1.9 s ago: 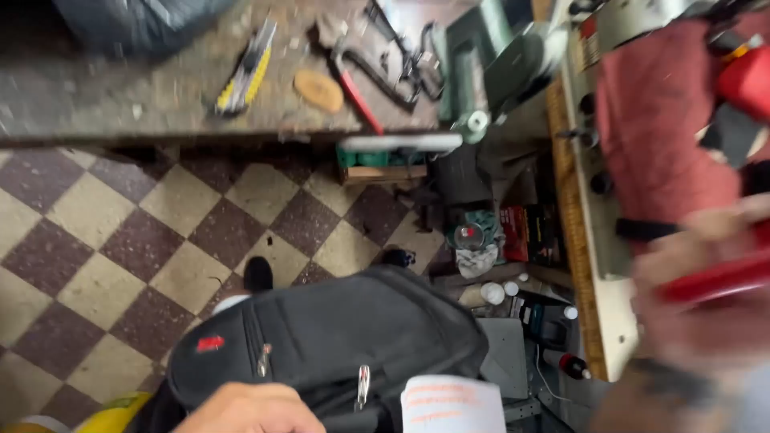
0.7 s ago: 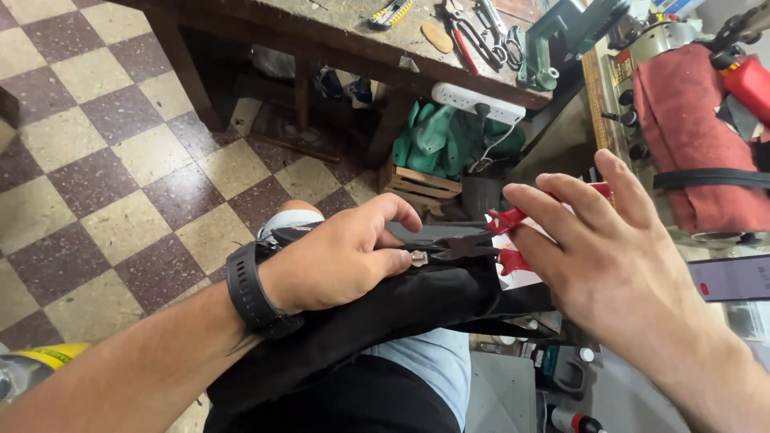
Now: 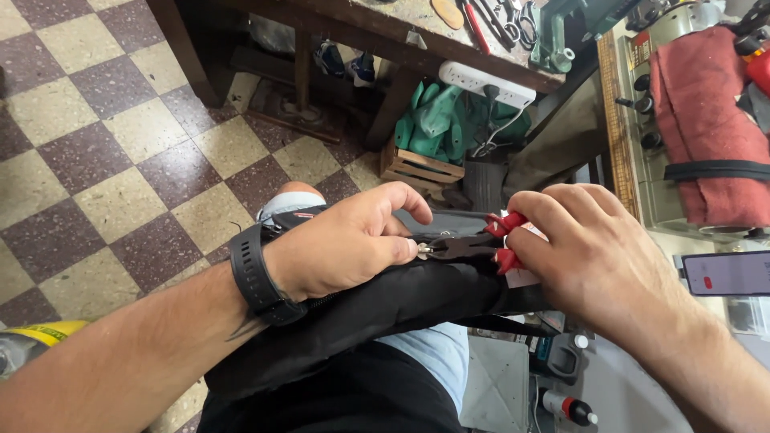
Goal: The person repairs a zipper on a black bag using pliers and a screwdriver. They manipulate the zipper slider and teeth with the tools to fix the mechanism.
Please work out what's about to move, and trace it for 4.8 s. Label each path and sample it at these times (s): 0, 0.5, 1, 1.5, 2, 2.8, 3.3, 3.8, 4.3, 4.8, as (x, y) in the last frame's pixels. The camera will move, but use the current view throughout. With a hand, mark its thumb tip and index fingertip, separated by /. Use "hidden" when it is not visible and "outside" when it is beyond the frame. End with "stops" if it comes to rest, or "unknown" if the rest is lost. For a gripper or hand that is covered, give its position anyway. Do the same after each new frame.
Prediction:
black backpack with paper note: (373, 298) (376, 300) (376, 298) (385, 290) (388, 287) (390, 292) stops
red-handled cutting pliers: (498, 243) (500, 247) (500, 247) (505, 228) (504, 228) (498, 229) (499, 232) (501, 236) stops
right hand: (509, 253)/(517, 236) (530, 245)/(527, 245) (543, 245)/(533, 244) (545, 226)/(533, 217) (541, 228)/(528, 218) (528, 232)/(521, 221) (526, 235)/(519, 224) (525, 238)/(524, 225) (540, 231)/(531, 229) (541, 231)/(535, 230)

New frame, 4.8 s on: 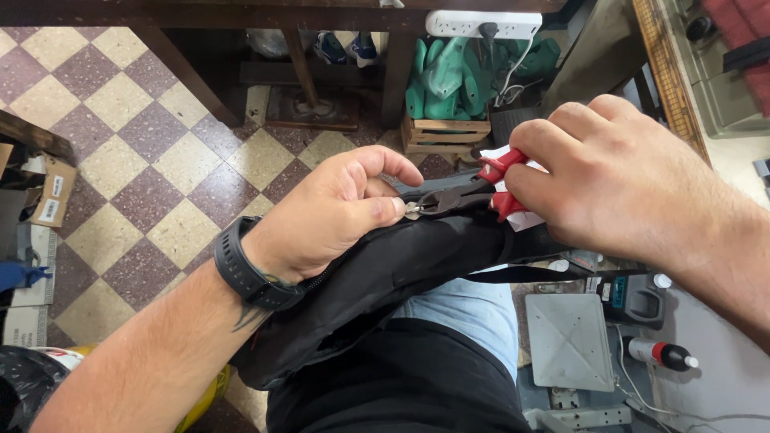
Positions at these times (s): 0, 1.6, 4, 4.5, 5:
black backpack with paper note: (387, 265) (393, 260) hidden (405, 159) (370, 195)
red-handled cutting pliers: (496, 186) (503, 162) outside stops
right hand: (538, 169)/(529, 169) (547, 190)/(527, 155) outside unknown

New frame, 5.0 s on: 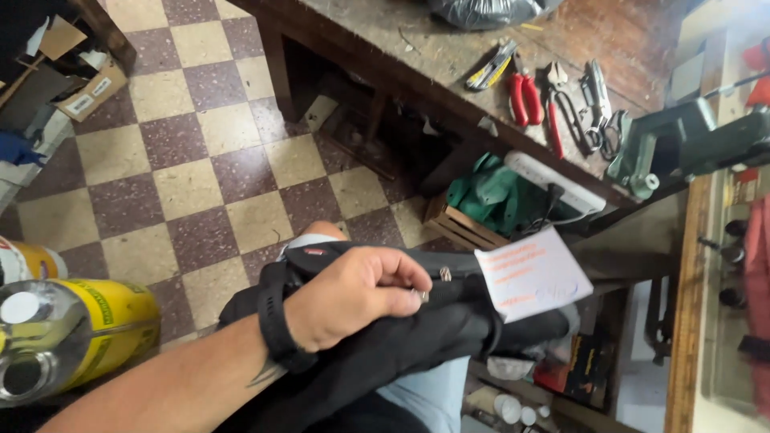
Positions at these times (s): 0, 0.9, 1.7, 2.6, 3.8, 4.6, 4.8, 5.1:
black backpack with paper note: (397, 325) (395, 338) (398, 341) stops
flathead screwdriver with black and orange handle: hidden (480, 402) (486, 402) (472, 412) (457, 412) (469, 413) (473, 416) (475, 417)
left hand: (421, 303)/(431, 288) (409, 298)/(420, 294) (419, 309)/(422, 294) (416, 317)/(423, 303) (412, 323)/(419, 310) (411, 317)/(418, 306) (409, 313)/(416, 302) (407, 307)/(415, 303)

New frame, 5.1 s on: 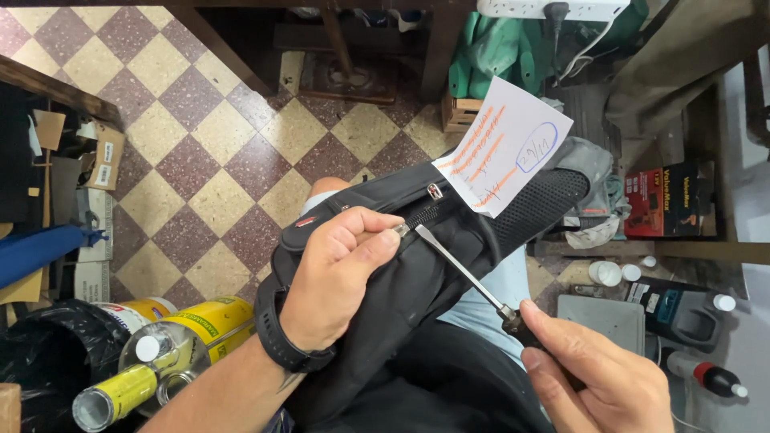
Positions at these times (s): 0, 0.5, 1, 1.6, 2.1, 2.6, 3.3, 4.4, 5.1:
black backpack with paper note: (399, 274) (398, 275) (401, 274) (401, 276) (400, 278) (401, 279) (393, 243) (385, 256) (355, 281)
flathead screwdriver with black and orange handle: (507, 314) (509, 313) (516, 316) (513, 322) (501, 320) (503, 323) outside outside outside
left hand: (392, 234)/(404, 226) (392, 234)/(405, 226) (393, 236)/(405, 225) (404, 253)/(408, 232) (404, 254)/(405, 245) (405, 257)/(404, 247) (383, 222)/(395, 208) (384, 218)/(395, 209) (384, 224)/(393, 216)
right hand: (530, 351)/(526, 311) (529, 352)/(526, 310) (533, 353)/(529, 314) (532, 359)/(526, 319) (517, 358)/(516, 317) (520, 360)/(514, 315) outside unknown

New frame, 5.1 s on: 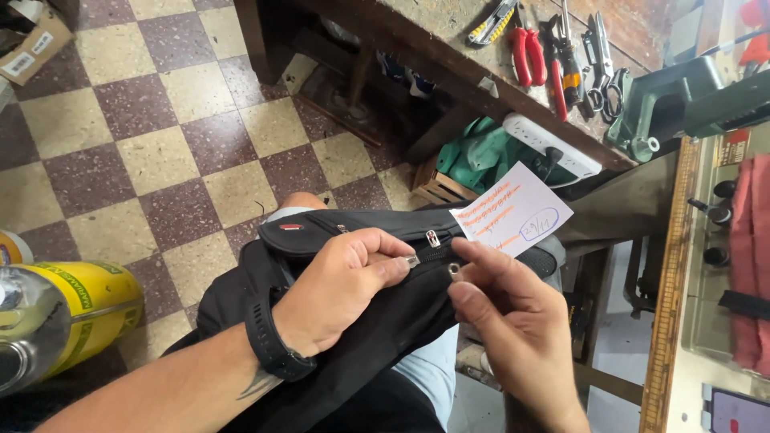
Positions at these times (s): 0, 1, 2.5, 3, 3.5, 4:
black backpack with paper note: (361, 307) (353, 305) (343, 301) (340, 298) (354, 301) (366, 302)
metal zipper pull tab: (456, 273) (436, 269) (428, 292) (439, 300) (429, 306) (436, 297)
left hand: (409, 265)/(418, 261) (415, 281)/(425, 264) (414, 298)/(426, 286) (422, 294)/(423, 281) (409, 299)/(433, 276) (436, 298)/(439, 269)
right hand: (457, 289)/(457, 254) (451, 269)/(448, 257) (444, 291)/(432, 288) (440, 308)/(453, 294) (424, 321)/(427, 324) (421, 320)/(425, 320)

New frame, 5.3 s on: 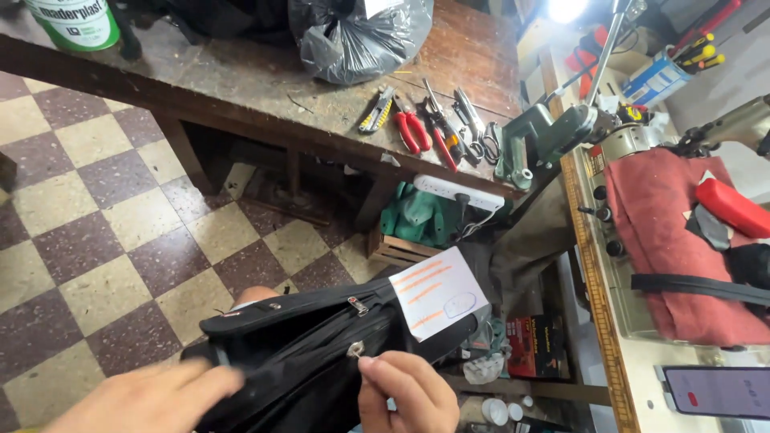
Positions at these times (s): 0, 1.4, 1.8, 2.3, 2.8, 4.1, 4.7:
black backpack with paper note: (319, 355) hidden (265, 304) (262, 357) (238, 422) (277, 403) (279, 390)
flathead screwdriver with black and orange handle: (444, 124) (458, 103) (454, 109) (454, 109) (454, 109) hidden hidden
metal zipper pull tab: (359, 355) hidden (296, 295) (303, 303) (316, 319) (355, 391) (361, 399)
pliers with one red and one bare handle: (439, 136) (439, 136) (442, 130) (436, 363) (321, 427) outside outside
right hand: (364, 366)/(363, 363) (458, 118)/(465, 107) (441, 139)/(445, 129) (426, 395)/(432, 371) outside/(289, 431) outside outside

